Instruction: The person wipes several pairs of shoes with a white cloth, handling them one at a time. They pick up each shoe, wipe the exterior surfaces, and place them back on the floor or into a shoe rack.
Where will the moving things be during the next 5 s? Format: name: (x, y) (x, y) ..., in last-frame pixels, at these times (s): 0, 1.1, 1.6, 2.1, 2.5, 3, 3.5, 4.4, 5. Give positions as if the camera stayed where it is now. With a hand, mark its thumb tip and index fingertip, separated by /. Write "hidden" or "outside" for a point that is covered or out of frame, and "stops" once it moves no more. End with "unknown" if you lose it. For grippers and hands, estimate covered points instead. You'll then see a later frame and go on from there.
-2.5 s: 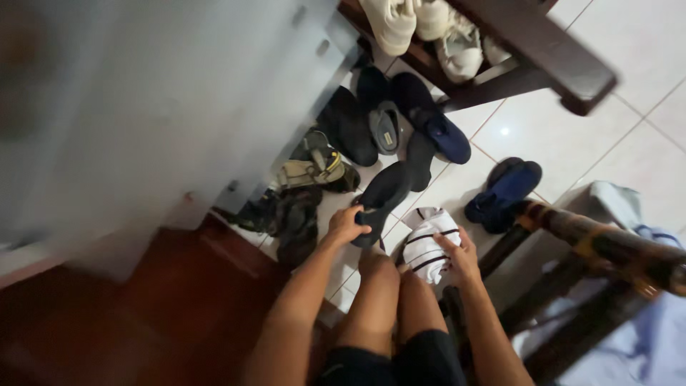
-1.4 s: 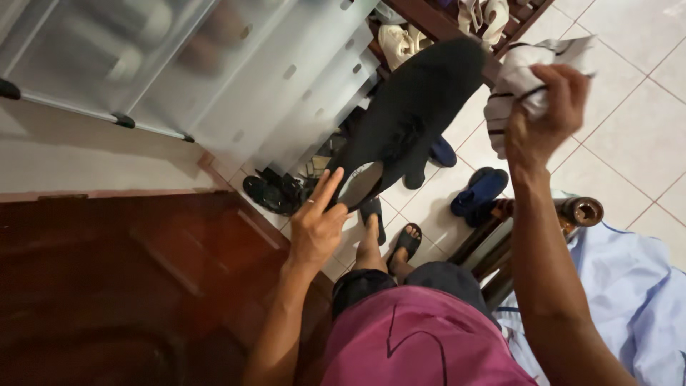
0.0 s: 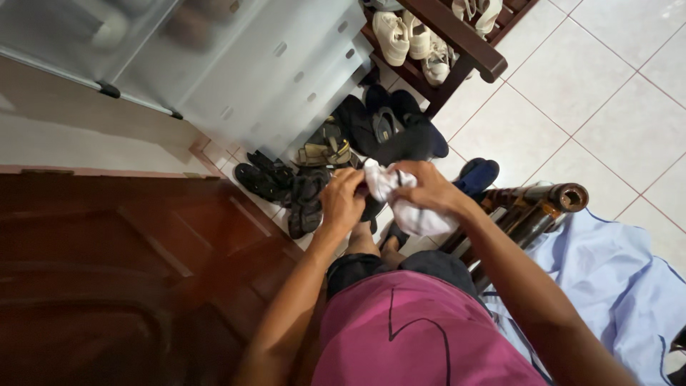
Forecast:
white cloth with dark stripes: (407, 204) (443, 181) (430, 148) (363, 51) (335, 23) (329, 32) (352, 162) (338, 217) (323, 202)
black slip-on shoe: (399, 155) (390, 122) (363, 109) (303, 59) (294, 47) hidden hidden hidden hidden
translucent plastic shoe rack flap: (273, 75) (306, 79) (283, 64) (251, 33) (223, 16) (214, 19) (333, 83) stops
left hand: (365, 188)/(364, 177) (334, 96)/(343, 103) (302, 86)/(309, 85) (230, 77)/(242, 76) (217, 83)/(228, 83) (223, 81)/(234, 83) (268, 109)/(281, 108) (327, 231)/(332, 231) (314, 230)/(307, 233)
right hand: (390, 195)/(389, 177) (406, 192)/(408, 175) (401, 167)/(401, 153) (335, 78)/(331, 62) (307, 44)/(296, 28) (285, 38)/(285, 30) (344, 141)/(348, 129) (326, 203)/(333, 197) (310, 198)/(313, 187)

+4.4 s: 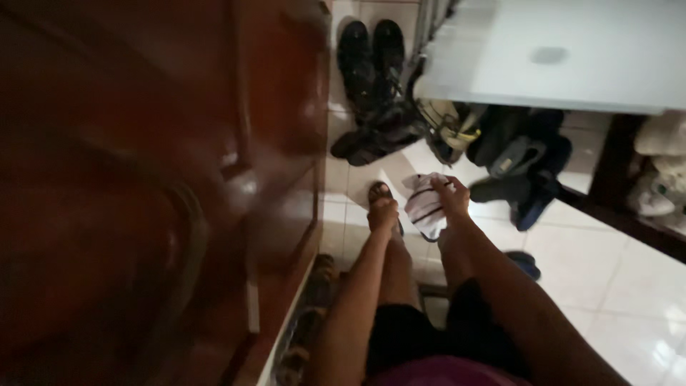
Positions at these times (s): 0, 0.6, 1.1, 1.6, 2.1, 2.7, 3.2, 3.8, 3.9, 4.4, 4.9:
white cloth with dark stripes: (427, 205) (404, 162) (402, 155) (398, 157) (409, 157) (533, 147) (668, 209) outside outside outside outside
brown and black strap sandal: (386, 139) (386, 139) (366, 159) (364, 154) (370, 143) (424, 143) (498, 114) (532, 225) (552, 242) (563, 233) (556, 207)
left hand: (394, 203)/(396, 205) (365, 177)/(352, 172) (341, 169)/(320, 165) (353, 154)/(343, 157) (363, 141)/(353, 141) (370, 167)/(361, 159) (376, 205)/(373, 176) outside/(677, 341) outside unknown
right hand: (433, 182)/(439, 179) (396, 145)/(407, 137) (394, 141)/(404, 133) (392, 156)/(402, 137) (409, 153)/(420, 138) (535, 209)/(529, 183) outside outside outside outside outside

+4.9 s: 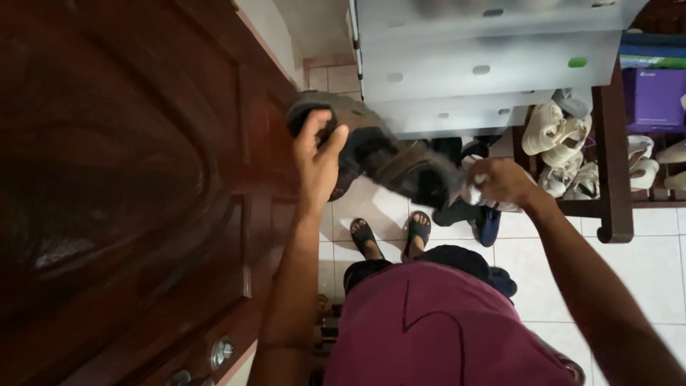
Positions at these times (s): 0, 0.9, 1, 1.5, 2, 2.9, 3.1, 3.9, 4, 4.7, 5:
white cloth with dark stripes: (477, 184) (480, 265) (480, 272) (472, 288) (464, 278) (395, 112) (394, 106) (385, 197) (381, 199) (374, 181) (376, 195)
brown and black strap sandal: (375, 152) (420, 184) (431, 188) (434, 195) (438, 190) (404, 79) hidden hidden hidden hidden hidden
translucent plastic shoe rack flap: (485, 56) (485, 56) (485, 56) (486, 89) (508, 92) (452, 5) (439, 0) (481, 37) stops
left hand: (347, 128)/(340, 117) (404, 148)/(396, 142) (411, 150)/(402, 144) (371, 130)/(367, 132) (387, 116)/(386, 117) (381, 44)/(384, 48) (382, 49)/(384, 53) (375, 166)/(371, 169) (363, 183)/(359, 185) (336, 197)/(314, 187) (331, 202)/(328, 203)
right hand: (482, 188)/(468, 183) (461, 234)/(469, 215) (469, 242)/(468, 221) (465, 252)/(475, 243) (471, 245)/(459, 243) (401, 79)/(396, 84) (399, 64)/(395, 68) (388, 173)/(386, 182) (386, 177)/(385, 185) (374, 183)/(375, 178) (377, 192)/(378, 189)

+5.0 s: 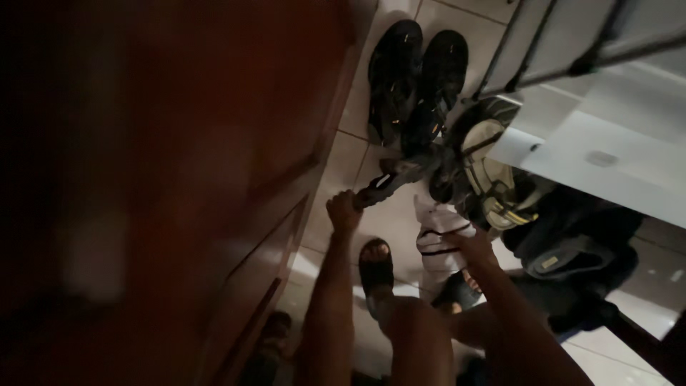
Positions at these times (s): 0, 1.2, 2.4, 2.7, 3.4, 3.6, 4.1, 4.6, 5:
white cloth with dark stripes: (442, 238) hidden hidden hidden hidden hidden outside outside outside
brown and black strap sandal: (399, 178) hidden hidden hidden hidden hidden outside outside outside
translucent plastic shoe rack flap: (606, 139) (606, 139) (606, 139) (606, 139) (606, 139) (606, 139) (606, 139) (606, 139) outside

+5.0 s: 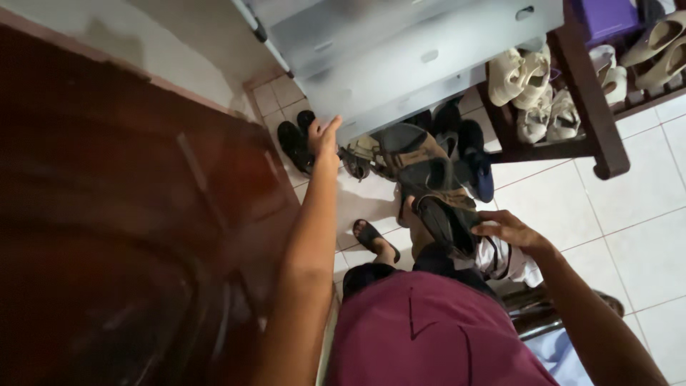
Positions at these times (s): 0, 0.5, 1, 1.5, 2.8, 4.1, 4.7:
white cloth with dark stripes: (506, 261) (472, 202) (403, 121) (374, 84) (410, 226) (401, 201) (385, 202)
brown and black strap sandal: (429, 188) (420, 127) (368, 79) hidden hidden hidden hidden
translucent plastic shoe rack flap: (429, 51) (437, 27) (395, 5) (381, 4) (342, 124) stops
left hand: (338, 119)/(320, 118) (304, 92)/(302, 91) (270, 70)/(271, 70) (261, 68)/(264, 68) (336, 150)/(324, 149) (371, 198)/(365, 195) (358, 196)/(351, 195)
right hand: (505, 231)/(481, 214) (455, 170)/(451, 166) (386, 87)/(390, 85) (356, 31)/(362, 31) (414, 227)/(414, 214) (399, 195)/(408, 182) (380, 198)/(385, 188)

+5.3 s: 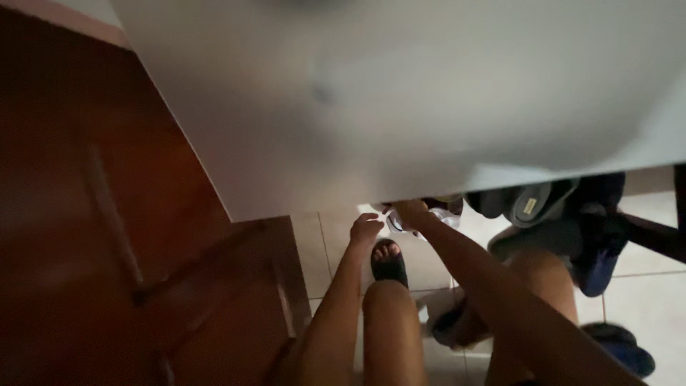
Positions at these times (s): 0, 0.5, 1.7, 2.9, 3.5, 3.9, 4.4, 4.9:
white cloth with dark stripes: (420, 220) (406, 225) hidden hidden hidden hidden hidden hidden
left hand: (384, 222)/(377, 214) (376, 249)/(359, 226) unknown

